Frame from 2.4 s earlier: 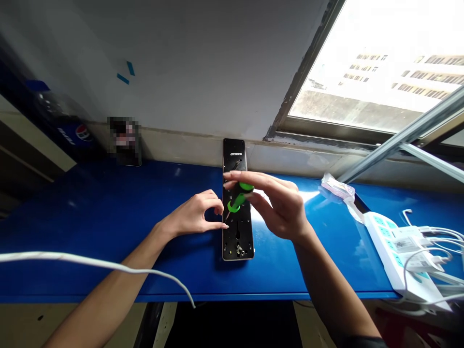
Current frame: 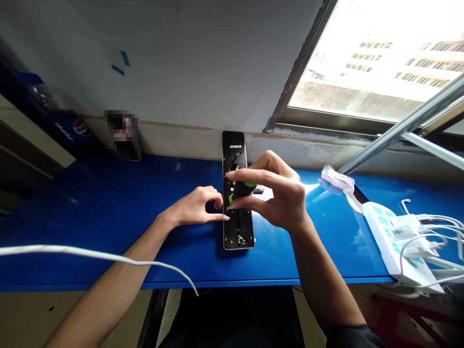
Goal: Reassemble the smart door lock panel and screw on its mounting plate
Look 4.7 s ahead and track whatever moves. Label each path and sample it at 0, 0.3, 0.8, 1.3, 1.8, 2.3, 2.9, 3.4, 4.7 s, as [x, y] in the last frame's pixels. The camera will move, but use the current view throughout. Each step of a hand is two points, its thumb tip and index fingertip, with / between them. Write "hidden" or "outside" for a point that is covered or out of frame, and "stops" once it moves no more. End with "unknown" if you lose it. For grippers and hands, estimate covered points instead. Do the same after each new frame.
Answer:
green and black screwdriver: [241, 189] [241, 190] [239, 190] [239, 187] [303, 179] [312, 181] [302, 162] [274, 145] [243, 132]
small black screw: hidden hidden hidden hidden [281, 210] [291, 207] [282, 196] [249, 183] [230, 160]
right hand: [232, 201]/[228, 173] [234, 200]/[229, 175] [238, 195]/[225, 169] [237, 199]/[228, 165] [296, 183]/[306, 159] [303, 186]/[314, 162] [291, 169]/[302, 140] [262, 154]/[273, 123] [237, 149]/[243, 106]

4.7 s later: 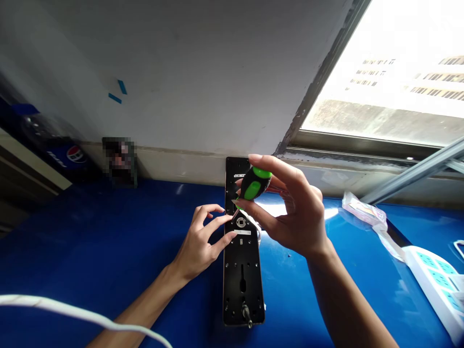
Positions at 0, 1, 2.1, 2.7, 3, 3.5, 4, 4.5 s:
green and black screwdriver: [252, 186] [252, 195] [254, 194] [255, 204] [256, 210] [251, 206] [250, 210] [254, 212]
right hand: [243, 202]/[252, 158] [241, 211]/[252, 170] [266, 197]/[253, 166] [264, 207]/[253, 179] [249, 217]/[248, 189] [260, 208]/[242, 179] [250, 217]/[244, 190] [242, 221]/[243, 191]

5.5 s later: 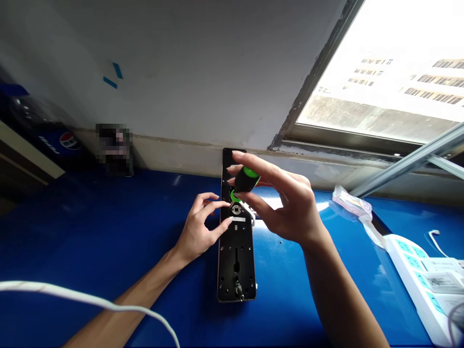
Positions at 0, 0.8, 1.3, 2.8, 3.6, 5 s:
green and black screwdriver: [244, 183] [301, 205] [310, 200] [287, 172] [288, 178] [284, 196]
small black screw: [280, 242] [280, 242] [283, 240] [237, 219] [238, 219] [245, 226]
left hand: [228, 218]/[229, 206] [278, 237]/[277, 233] [279, 245]/[285, 233] [238, 222]/[241, 218] [240, 224]/[238, 221] [247, 234]/[246, 226]
right hand: [243, 194]/[234, 155] [296, 212]/[296, 200] [305, 204]/[303, 191] [283, 171]/[293, 154] [281, 186]/[290, 159] [276, 212]/[279, 177]

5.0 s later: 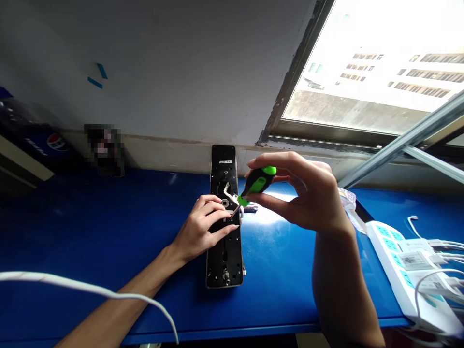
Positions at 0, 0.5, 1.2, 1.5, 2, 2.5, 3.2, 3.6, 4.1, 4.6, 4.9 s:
green and black screwdriver: [255, 185] [252, 193] [249, 194] [256, 198] [249, 186] [250, 187] [249, 191] [249, 192] [252, 197] [252, 199] [246, 195]
right hand: [250, 200]/[249, 167] [246, 205]/[242, 183] [256, 195]/[236, 172] [252, 214]/[245, 183] [261, 184]/[241, 159] [257, 189]/[241, 161] [259, 192]/[238, 170] [258, 195]/[237, 170] [255, 205]/[239, 183] [246, 216]/[239, 193] [245, 210]/[228, 179]

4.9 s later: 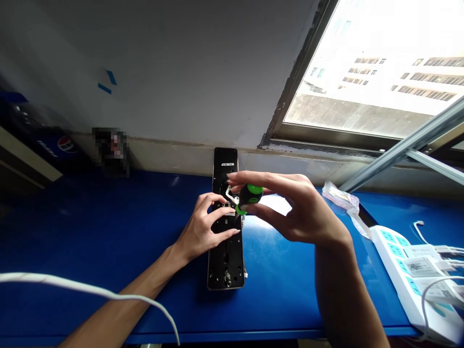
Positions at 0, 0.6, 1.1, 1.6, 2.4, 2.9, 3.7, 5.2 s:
green and black screwdriver: [248, 196] [254, 202] [261, 194] [274, 174] [252, 224] [252, 227] [253, 233] [253, 233]
left hand: [235, 228]/[235, 213] [235, 228]/[234, 210] [235, 227]/[234, 211] [233, 226]/[239, 202] [232, 226]/[238, 203] [232, 226]/[237, 202] [216, 203]/[210, 212] [221, 209]/[215, 217]
right hand: [246, 210]/[230, 180] [252, 214]/[240, 197] [248, 210]/[247, 188] [267, 181]/[270, 171] [246, 219]/[244, 210] [242, 215]/[246, 210] [243, 210]/[250, 220] [248, 211]/[260, 226]

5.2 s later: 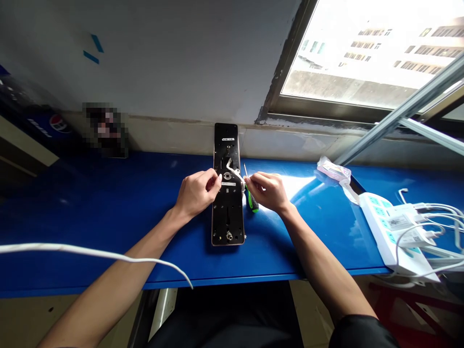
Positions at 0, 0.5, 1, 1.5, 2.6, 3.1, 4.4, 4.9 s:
right hand: [247, 179]/[258, 192] [248, 178]/[257, 191] [247, 178]/[257, 191] [247, 179]/[257, 191] [250, 177]/[247, 180] [250, 179]/[246, 181] [242, 190]/[242, 181] [244, 189]/[245, 181]

